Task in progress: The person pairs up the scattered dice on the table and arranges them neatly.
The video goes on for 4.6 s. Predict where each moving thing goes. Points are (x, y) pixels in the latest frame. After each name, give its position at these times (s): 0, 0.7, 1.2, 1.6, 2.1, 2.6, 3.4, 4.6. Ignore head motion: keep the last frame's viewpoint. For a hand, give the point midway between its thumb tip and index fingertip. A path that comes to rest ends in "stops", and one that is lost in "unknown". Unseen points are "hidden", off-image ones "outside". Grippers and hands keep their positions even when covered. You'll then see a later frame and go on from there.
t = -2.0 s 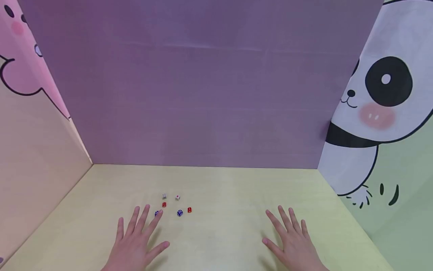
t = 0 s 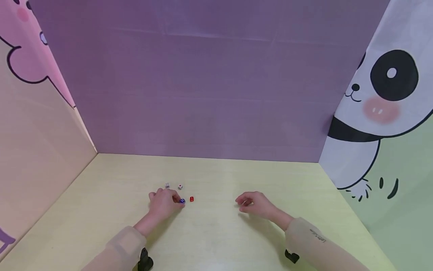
blue die: (183, 201) (188, 207) (197, 210) (206, 211) (220, 211) (237, 209) (248, 207) (247, 207)
left hand: (178, 202) (184, 207) (193, 209) (201, 211) (214, 211) (230, 209) (241, 207) (228, 205)
right hand: (232, 205) (234, 207) (237, 209) (238, 209) stops

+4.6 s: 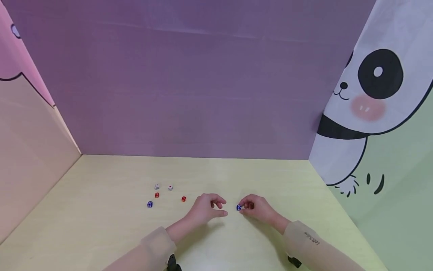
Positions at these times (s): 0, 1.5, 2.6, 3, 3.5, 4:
blue die: (150, 204) (150, 204) (151, 203) (152, 202) (161, 206) (174, 210)
left hand: (220, 206) (146, 198) (147, 203) (147, 204) (156, 207) (168, 210)

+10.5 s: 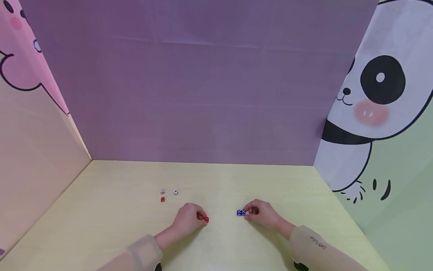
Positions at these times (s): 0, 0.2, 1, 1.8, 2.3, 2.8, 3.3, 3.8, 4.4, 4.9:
red die: (206, 220) (212, 222) (229, 224) (242, 222) stops
left hand: (202, 220) (207, 223) (223, 225) (236, 223) (238, 222) (230, 223) (215, 224) (190, 211) (160, 198) (158, 198)
right hand: (238, 212) (240, 212) (244, 219) (240, 221) stops

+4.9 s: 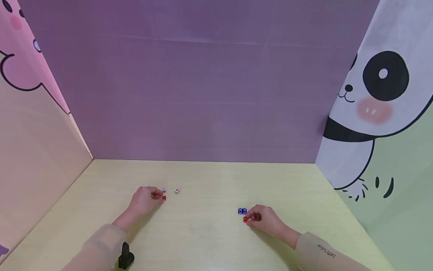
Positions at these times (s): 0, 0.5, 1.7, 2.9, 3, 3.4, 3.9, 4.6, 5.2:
red die: (164, 198) (167, 200) (185, 212) (212, 219) (214, 220) (226, 220) (236, 221) (242, 219) (242, 219)
left hand: (159, 197) (162, 200) (179, 213) (206, 220) (208, 220) (219, 221) (229, 221) (234, 219) (226, 216)

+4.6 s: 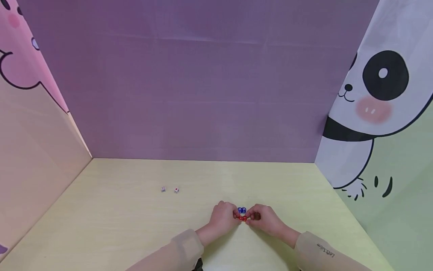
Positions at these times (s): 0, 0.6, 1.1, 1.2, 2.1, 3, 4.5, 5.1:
white die: (177, 190) (177, 190) (176, 189) (176, 189) (176, 189) (185, 196) (205, 216) (221, 224)
left hand: (233, 218) (226, 216) (198, 196) (192, 192) (172, 188) (181, 196) (200, 216) (215, 225)

